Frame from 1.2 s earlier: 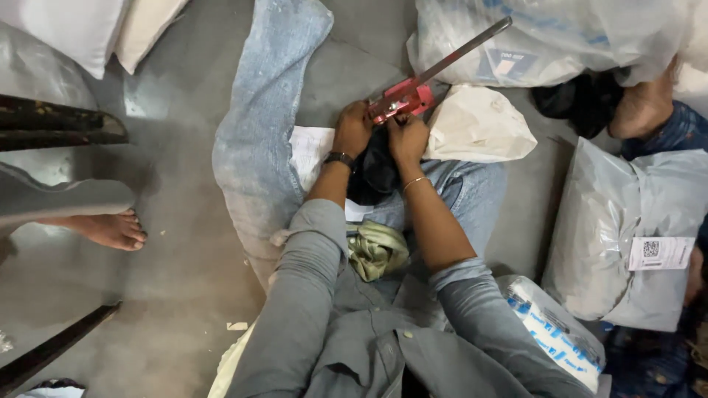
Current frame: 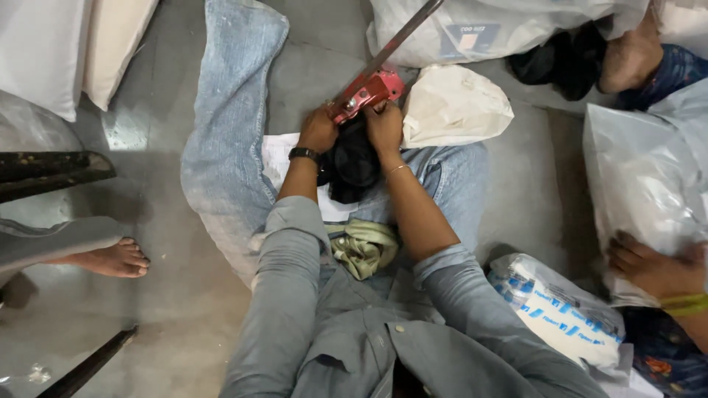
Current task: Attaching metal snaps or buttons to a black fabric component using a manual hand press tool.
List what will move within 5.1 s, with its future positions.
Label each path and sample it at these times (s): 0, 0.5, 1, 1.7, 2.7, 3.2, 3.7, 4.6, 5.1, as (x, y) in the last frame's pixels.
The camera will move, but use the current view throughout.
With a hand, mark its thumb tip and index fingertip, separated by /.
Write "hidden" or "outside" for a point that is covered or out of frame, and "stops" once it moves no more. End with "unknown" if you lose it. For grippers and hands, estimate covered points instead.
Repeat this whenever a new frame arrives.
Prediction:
black fabric piece: (352, 161) (358, 157) (347, 157) (319, 163) (319, 163) (319, 163) (319, 163) (317, 171) (307, 172)
red hand press with metal lever: (371, 90) (371, 90) (373, 89) (373, 94) (347, 99) (341, 96) (341, 96) (340, 101) (333, 106)
left hand: (336, 117)/(342, 107) (342, 116)/(349, 103) (345, 109)/(355, 96) (316, 59)/(316, 52) (358, 68)/(358, 73) (353, 69)/(352, 73) (355, 66)/(354, 71) (322, 76)/(306, 59) (300, 127)/(292, 125)

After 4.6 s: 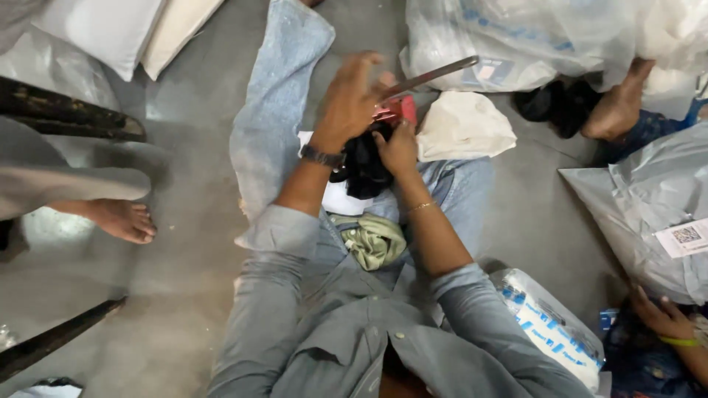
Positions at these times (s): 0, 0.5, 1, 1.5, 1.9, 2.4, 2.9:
black fabric piece: (365, 164) (353, 165) (357, 163) (365, 167) (395, 182) (371, 184) (353, 212)
left hand: (386, 81)/(373, 65) (340, 131)/(332, 128) (335, 141)/(335, 141) (355, 148)/(347, 142) (401, 184)/(405, 152) (382, 171)/(379, 155) (382, 268)/(387, 254)
right hand: (377, 131)/(394, 123) (383, 148)/(376, 141) (376, 140)/(381, 144) (401, 163)/(395, 158) (433, 169)/(437, 170) (408, 185)/(424, 162) (394, 164)/(363, 168)

